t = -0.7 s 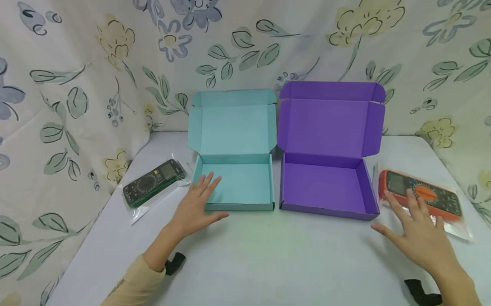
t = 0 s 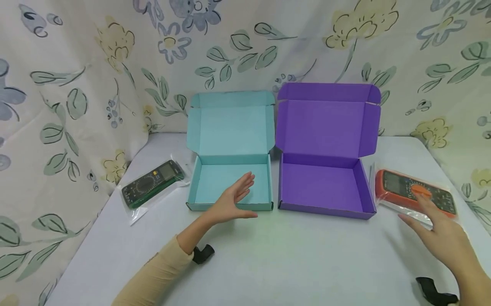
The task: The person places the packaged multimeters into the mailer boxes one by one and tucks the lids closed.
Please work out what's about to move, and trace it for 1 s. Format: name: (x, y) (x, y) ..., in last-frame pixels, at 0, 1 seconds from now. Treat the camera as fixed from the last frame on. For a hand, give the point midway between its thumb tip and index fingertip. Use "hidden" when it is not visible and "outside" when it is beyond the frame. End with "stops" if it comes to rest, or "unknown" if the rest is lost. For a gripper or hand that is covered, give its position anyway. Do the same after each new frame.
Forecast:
left hand: (253, 193) (285, 185)
right hand: (413, 202) (453, 197)

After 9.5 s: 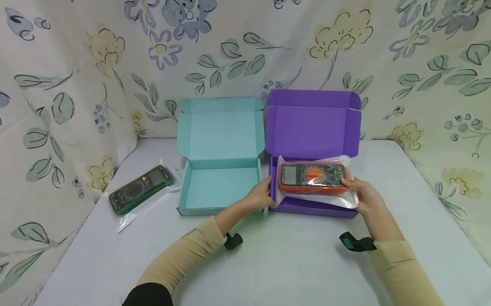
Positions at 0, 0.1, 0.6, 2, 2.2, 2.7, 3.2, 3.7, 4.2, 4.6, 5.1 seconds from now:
orange multimeter in plastic bag: (313, 178) (313, 178) (307, 179) hidden (305, 184) stops
left hand: (276, 190) (275, 190) (276, 190) (275, 190) (275, 190) (275, 190) (263, 157) (262, 150) (264, 147) (263, 142) (267, 139)

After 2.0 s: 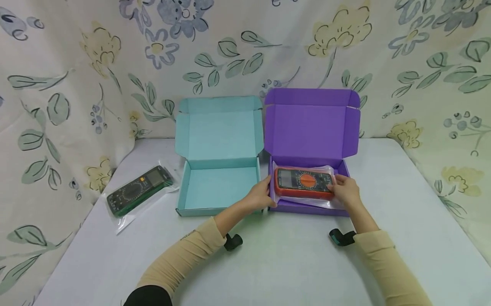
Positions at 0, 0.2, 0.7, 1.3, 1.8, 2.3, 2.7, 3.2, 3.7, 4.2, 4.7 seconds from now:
purple mailer box: (311, 156) (311, 156) (311, 156) (311, 156) (311, 156) (309, 157) (311, 158) (315, 159) (317, 164) (319, 179) (316, 185)
left hand: (274, 190) (275, 190) (274, 190) (262, 156) (261, 149) (262, 146) (262, 142) (266, 138) (267, 141) (267, 148) (269, 159)

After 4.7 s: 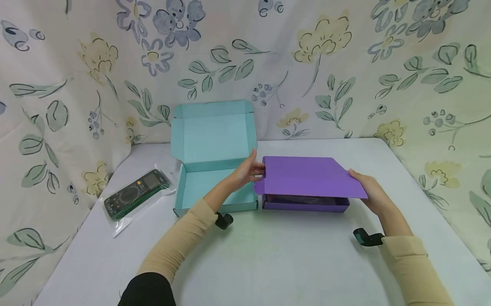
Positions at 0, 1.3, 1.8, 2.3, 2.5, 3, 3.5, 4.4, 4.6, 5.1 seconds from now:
left hand: (262, 159) (269, 191) (268, 192) (269, 199) (269, 200) (267, 203) (266, 204) (265, 204) (266, 203) (270, 199)
right hand: (347, 172) (355, 193) (356, 195) (357, 200) (356, 200) (357, 202) (355, 203) (353, 204) (352, 202) (357, 194)

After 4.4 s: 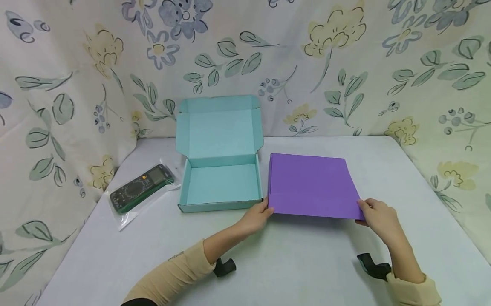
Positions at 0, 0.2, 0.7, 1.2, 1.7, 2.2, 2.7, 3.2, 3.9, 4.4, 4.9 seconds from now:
left hand: (271, 202) (272, 201) (276, 197) (276, 194) (274, 196) (275, 195) (275, 193) (276, 195) (274, 192) (277, 190) (262, 182)
right hand: (361, 205) (361, 202) (366, 194) (362, 196) (358, 197) (355, 195) (355, 195) (353, 195) (353, 196) (357, 189) (351, 165)

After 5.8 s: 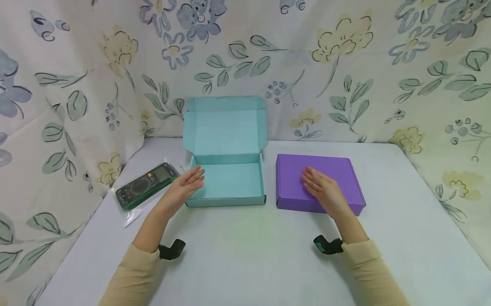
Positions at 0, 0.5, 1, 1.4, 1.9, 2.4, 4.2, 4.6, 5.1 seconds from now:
left hand: (200, 174) (183, 180) (181, 183) (179, 183) (171, 183) (157, 185) unknown
right hand: (310, 170) (279, 175) (263, 179) stops

